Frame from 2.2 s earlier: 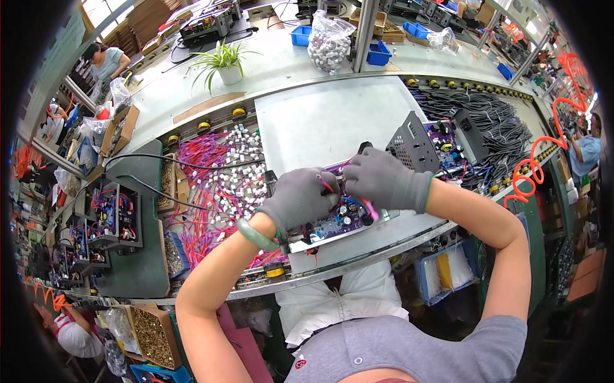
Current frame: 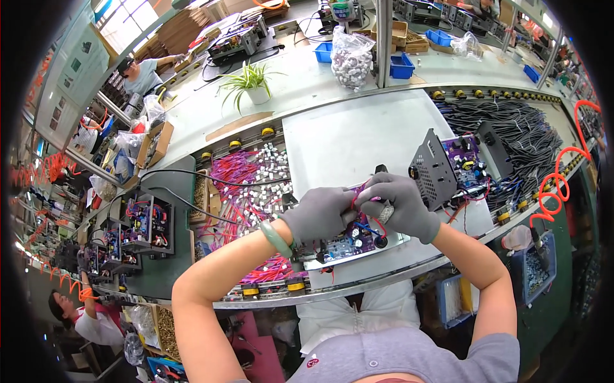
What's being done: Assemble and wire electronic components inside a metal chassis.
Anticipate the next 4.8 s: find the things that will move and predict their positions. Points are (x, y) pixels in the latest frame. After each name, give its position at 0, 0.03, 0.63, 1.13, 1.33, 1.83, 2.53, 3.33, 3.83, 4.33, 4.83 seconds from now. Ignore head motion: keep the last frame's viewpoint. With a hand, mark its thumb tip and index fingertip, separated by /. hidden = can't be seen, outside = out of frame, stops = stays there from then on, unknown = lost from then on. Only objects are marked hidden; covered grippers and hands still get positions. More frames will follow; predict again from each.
metal chassis with purple circuit board: (345, 233) (346, 233) (344, 230) (350, 226) (352, 224) (351, 221) (349, 224) (350, 225) (343, 226) (330, 228) (340, 226)
left hand: (355, 214)/(355, 206) (355, 215)/(355, 206) (370, 203)/(368, 198) (373, 187)/(364, 186) (372, 195)/(364, 193) (364, 199)/(360, 197) (371, 198)/(366, 197) (368, 199)/(363, 199) (355, 194)/(346, 193) (339, 189)/(338, 191) (358, 197)/(353, 194)
right hand: (363, 209)/(360, 202) (363, 209)/(360, 202) (371, 193)/(370, 186) (384, 180)/(379, 173) (387, 193)/(381, 183) (394, 193)/(390, 172) (394, 193)/(389, 173) (391, 196)/(388, 178) (377, 195)/(370, 168) (361, 194)/(358, 167) (382, 194)/(379, 178)

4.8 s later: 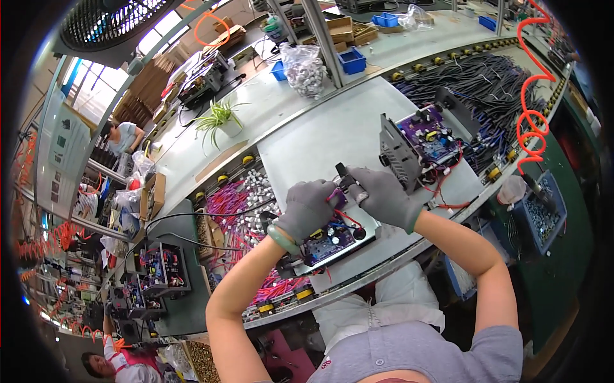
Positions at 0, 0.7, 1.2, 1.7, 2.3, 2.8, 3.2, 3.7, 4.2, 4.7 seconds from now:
metal chassis with purple circuit board: (324, 228) (324, 226) (327, 225) (326, 230) (327, 223) (331, 228) (330, 227) (322, 233) (255, 264) (238, 273)
metal chassis with purple circuit board: (429, 139) (429, 139) (429, 139) (429, 139) (429, 139) (429, 139) (429, 139) (429, 139) (429, 139) (340, 189)
large pale gray work pallet: (355, 168) (355, 168) (355, 168) (355, 168) (355, 168) (355, 168) (355, 168) (355, 168) (313, 191) (295, 208)
left hand: (335, 198)/(330, 196) (335, 195)/(336, 192) (335, 192)/(333, 192) (336, 196)/(334, 195) (337, 189)/(331, 186) (344, 193)/(341, 191) (342, 192)/(340, 192) (330, 199)/(325, 197) (260, 246)/(255, 243) (299, 218)/(282, 188)
right hand: (354, 188)/(348, 175) (353, 186)/(349, 173) (356, 184)/(352, 171) (357, 186)/(352, 174) (356, 181)/(349, 164) (362, 183)/(352, 169) (359, 183)/(352, 168) (346, 187)/(346, 180) (278, 251)/(271, 238) (349, 147)/(344, 145)

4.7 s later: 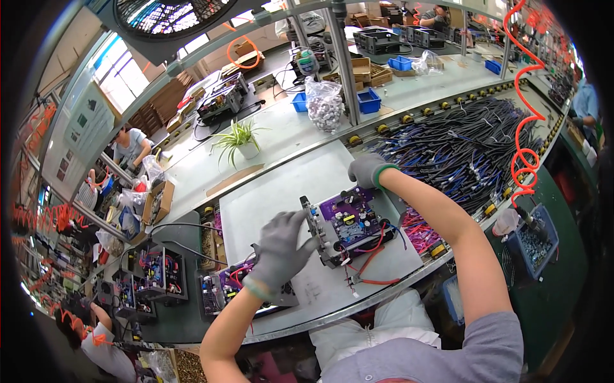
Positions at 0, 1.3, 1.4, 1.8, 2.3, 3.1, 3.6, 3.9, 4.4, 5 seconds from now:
left hand: (315, 239)/(304, 210) (326, 226)/(318, 205) (325, 227)/(317, 206) (326, 227)/(319, 206) (337, 254)/(335, 228) (343, 277)/(360, 278) (325, 259)/(318, 264) (327, 196)/(322, 205) (327, 198)/(322, 207) (321, 199)/(316, 211)
right hand: (362, 181)/(357, 180) (367, 181)/(366, 182) (366, 183)/(366, 183) (369, 183)/(368, 180) (367, 223)/(358, 211) (352, 313)/(353, 307) (344, 246)/(342, 243) (339, 246)/(339, 241) (344, 246)/(342, 243) (334, 217)/(335, 213)

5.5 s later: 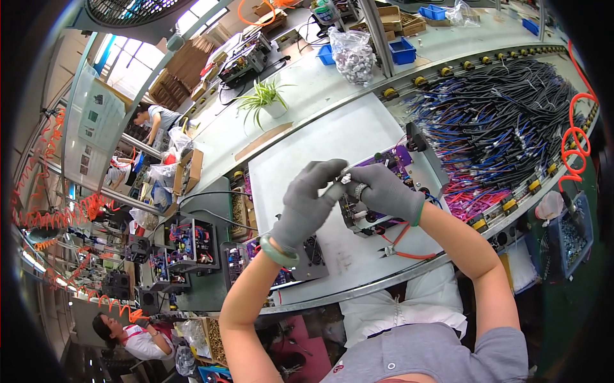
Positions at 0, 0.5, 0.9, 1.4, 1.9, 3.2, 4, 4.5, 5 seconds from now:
left hand: (342, 186)/(344, 166) (341, 188)/(337, 179) (339, 184)/(335, 180) (344, 199)/(346, 190) (344, 199)/(346, 192) (343, 188)/(343, 183) (345, 186)/(346, 184) (386, 224)/(385, 205) (397, 175)/(397, 169)
right hand: (346, 185)/(346, 185) (353, 181)/(348, 182) (348, 186)/(344, 181) (352, 179)/(357, 180) (350, 181)/(354, 182) (365, 182)/(362, 182) (363, 185)/(361, 181) (435, 203)/(433, 202) (412, 173)/(409, 169)

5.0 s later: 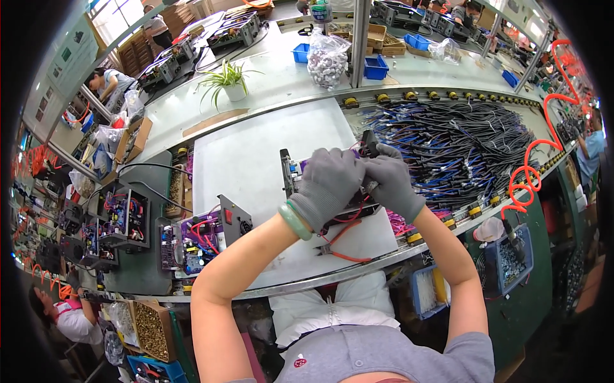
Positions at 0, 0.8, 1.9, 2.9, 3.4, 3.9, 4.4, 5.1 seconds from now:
left hand: (348, 177)/(350, 171) (357, 231)/(351, 221) (357, 226)/(352, 227) (363, 200)/(376, 200) (376, 239)/(374, 218) (369, 241)/(368, 221) (159, 268)/(155, 260) (182, 279)/(189, 278)
right hand: (362, 178)/(361, 173) (360, 177)/(360, 179) (367, 183)/(362, 184) (366, 167)/(370, 167) (375, 174)/(369, 173) (370, 175)/(362, 173) (364, 170)/(359, 171) (351, 161)/(350, 157)

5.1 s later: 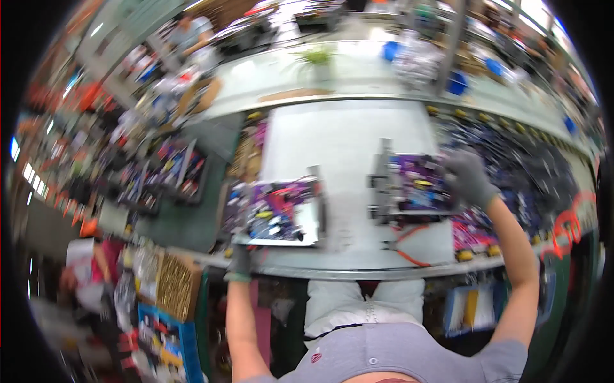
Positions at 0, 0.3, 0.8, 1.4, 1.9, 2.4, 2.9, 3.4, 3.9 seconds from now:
metal chassis with purple circuit board: (418, 184) (448, 184) (462, 183) (445, 188) (414, 189) stops
pink wire with white connectors: hidden hidden hidden hidden hidden (452, 191) (451, 165) (472, 171) (424, 167)
left hand: (238, 233)/(246, 234) (279, 219)/(293, 217) (268, 211)/(269, 210) (262, 183)/(271, 178) (254, 174)/(256, 166) (290, 177)/(289, 170) (304, 188)/(303, 177) (402, 174)/(402, 155) (405, 174)/(418, 170)
right hand: (444, 171)/(443, 167) (493, 151)/(495, 140) (503, 156)/(502, 158) (480, 161)/(478, 165) (459, 185)/(452, 189) (448, 205)/(446, 200) (445, 178)/(446, 176) (491, 170)/(496, 166) (439, 184)/(437, 167)

